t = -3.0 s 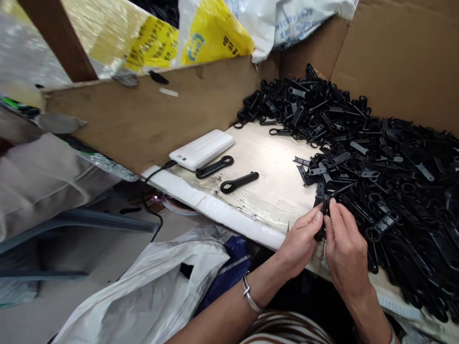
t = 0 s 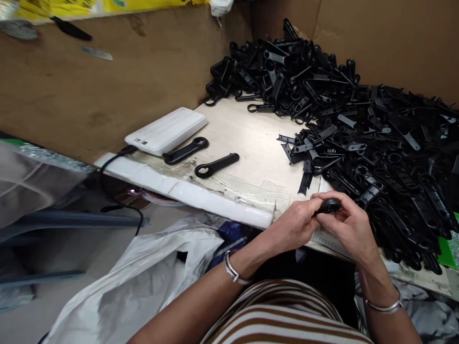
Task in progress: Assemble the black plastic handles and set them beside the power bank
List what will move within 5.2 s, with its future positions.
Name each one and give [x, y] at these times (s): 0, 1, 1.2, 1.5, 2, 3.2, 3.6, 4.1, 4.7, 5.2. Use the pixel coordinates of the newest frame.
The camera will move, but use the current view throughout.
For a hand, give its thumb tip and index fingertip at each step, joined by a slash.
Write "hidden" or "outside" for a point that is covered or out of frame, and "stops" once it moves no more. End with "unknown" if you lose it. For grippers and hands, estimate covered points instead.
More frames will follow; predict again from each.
black ring-ended handle body: [325, 206] [239, 167] [232, 173] stops
black ring-ended handle body: hidden [337, 181] [340, 183] [316, 210] [302, 199] [306, 202] [308, 205] [305, 199] [315, 199] [313, 201]
black handle cover strip: hidden hidden hidden hidden hidden [346, 154] [318, 190] [304, 189] [318, 195] [315, 198]
left hand: [319, 217]/[330, 220] [245, 169]/[251, 164] [297, 178]/[299, 177] [330, 196]/[328, 210] [306, 194]/[312, 195] [310, 196]/[316, 196] [313, 197]/[322, 199] [308, 192]/[317, 189] [317, 209]/[327, 194] [314, 210]/[322, 196]
right hand: [317, 213]/[318, 198] [345, 187]/[345, 183] [348, 187]/[342, 184] [337, 193]/[322, 194] [337, 151]/[333, 155] [346, 157]/[347, 136] [329, 201]/[321, 202] [319, 212]/[303, 201] [322, 185]/[315, 179] [322, 192]/[317, 184]

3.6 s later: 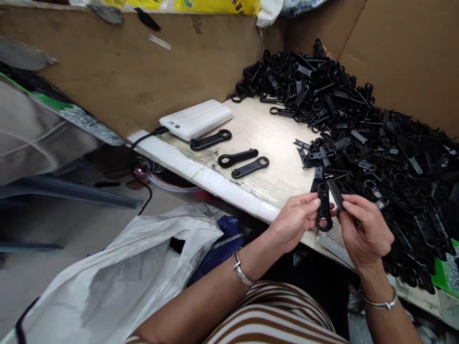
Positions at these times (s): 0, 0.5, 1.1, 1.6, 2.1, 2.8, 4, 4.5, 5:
black ring-ended handle body: [324, 207] [321, 202] [329, 203] [325, 205] [326, 195] [338, 207] [338, 213] [332, 213] [333, 219]
black handle cover strip: [336, 195] [321, 192] [332, 200] [328, 203] [334, 196] [345, 206] [345, 210] [338, 211] [338, 215]
left hand: [332, 201]/[337, 204] [328, 195]/[333, 194] [331, 212]/[339, 200] [326, 214]/[335, 202] [329, 204]/[317, 180] [337, 218]/[348, 209] [335, 222]/[343, 216] [329, 223]/[339, 215] [326, 220]/[333, 222]
right hand: [343, 207]/[340, 206] [331, 216]/[319, 203] [339, 191]/[331, 185] [337, 198]/[331, 190] [347, 200]/[345, 192] [340, 207]/[339, 192] [336, 214]/[336, 207] [329, 215]/[331, 213] [330, 218]/[331, 212]

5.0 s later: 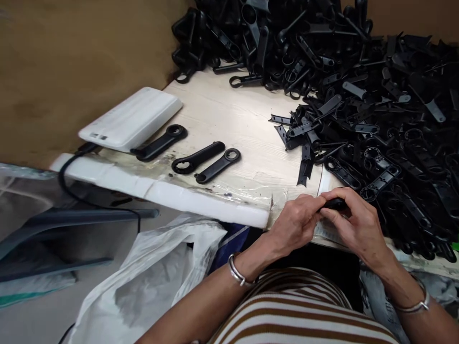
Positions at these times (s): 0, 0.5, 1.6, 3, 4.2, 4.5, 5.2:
black ring-ended handle body: [331, 204] [323, 199] [233, 174] stops
black handle cover strip: [334, 203] [325, 197] hidden hidden hidden hidden hidden
black ring-ended handle body: hidden hidden [345, 180] [352, 242] [357, 281] [354, 284] [353, 280]
black handle cover strip: hidden hidden hidden hidden [371, 300] [363, 293] [358, 274]
left hand: [321, 211]/[330, 210] [318, 214]/[330, 201] [324, 194]/[332, 178] [363, 253]/[349, 230] [368, 297]/[359, 267] [363, 299]/[363, 271] [371, 316]/[370, 274]
right hand: [324, 208]/[324, 202] [319, 204]/[319, 182] [364, 180]/[352, 182] [353, 234]/[346, 231] [391, 290]/[372, 269] [386, 287]/[372, 268] [375, 261]/[358, 240]

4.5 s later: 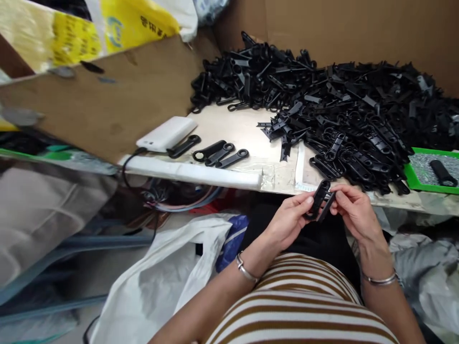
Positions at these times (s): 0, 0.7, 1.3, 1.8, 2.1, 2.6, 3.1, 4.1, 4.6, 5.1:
black ring-ended handle body: [318, 199] [316, 200] [314, 191] [296, 172] [296, 156] [312, 165] [311, 171] [309, 167] [229, 147] [212, 138]
black handle cover strip: [327, 206] [322, 195] [320, 192] [304, 176] [306, 164] [319, 170] [317, 176] [316, 175] hidden hidden
black ring-ended handle body: hidden hidden hidden hidden hidden hidden hidden hidden [340, 136] [290, 151]
left hand: [321, 200]/[326, 194] [323, 202]/[330, 193] [316, 198]/[325, 189] [306, 173]/[300, 168] [309, 165]/[308, 162] [314, 185]/[321, 184] [310, 185]/[317, 188] [309, 181]/[321, 175] [225, 151]/[234, 150] [284, 146]/[292, 145]
right hand: [337, 193]/[332, 191] [331, 184]/[323, 180] [322, 184]/[317, 181] [317, 171]/[315, 169] [315, 170]/[314, 170] [305, 176]/[310, 167] [307, 180]/[308, 172] [309, 180]/[311, 168] [338, 138]/[346, 133] [294, 134]/[298, 132]

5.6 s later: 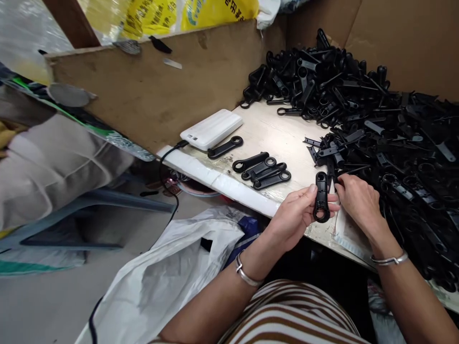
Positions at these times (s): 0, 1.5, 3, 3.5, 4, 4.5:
black ring-ended handle body: [321, 197] [331, 192] [256, 158] [269, 171] stops
black handle cover strip: hidden hidden [326, 183] [330, 203] [385, 216] [381, 202]
black ring-ended handle body: hidden hidden hidden hidden [345, 159] [357, 192]
left hand: [322, 183]/[336, 195] [336, 200]/[343, 185] [269, 170]/[275, 165] [320, 179]/[318, 180] [340, 168]/[343, 173] [358, 200]/[353, 187]
right hand: [337, 184]/[337, 184] [335, 199]/[334, 194] [331, 190]/[334, 190] [343, 211]/[337, 212] [387, 222]/[382, 212] [382, 207]/[379, 197]

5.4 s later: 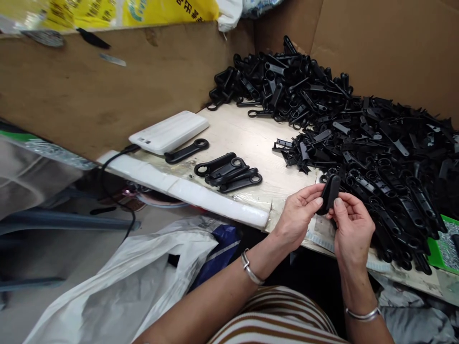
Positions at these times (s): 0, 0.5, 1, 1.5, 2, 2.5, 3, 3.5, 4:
black handle cover strip: [333, 192] [326, 193] [332, 196] [326, 198] [326, 205] [312, 196] hidden hidden hidden
black ring-ended handle body: [326, 195] [322, 196] [328, 199] [323, 200] [323, 207] [310, 198] [261, 181] [255, 181] [255, 181]
black ring-ended handle body: hidden hidden hidden hidden hidden hidden [329, 182] [313, 193] [304, 201]
left hand: [329, 202]/[328, 188] [329, 204]/[326, 189] [333, 210]/[332, 190] [327, 208]/[329, 195] [326, 213]/[334, 204] [298, 207]/[314, 194] [256, 183]/[265, 180] [318, 180]/[320, 193] [306, 193]/[313, 191]
right hand: [337, 200]/[339, 195] [330, 199]/[330, 199] [339, 187]/[338, 179] [332, 193]/[335, 184] [333, 202]/[328, 193] [331, 195]/[327, 186] [333, 181]/[331, 177] [321, 210]/[308, 202] [321, 157]/[321, 152]

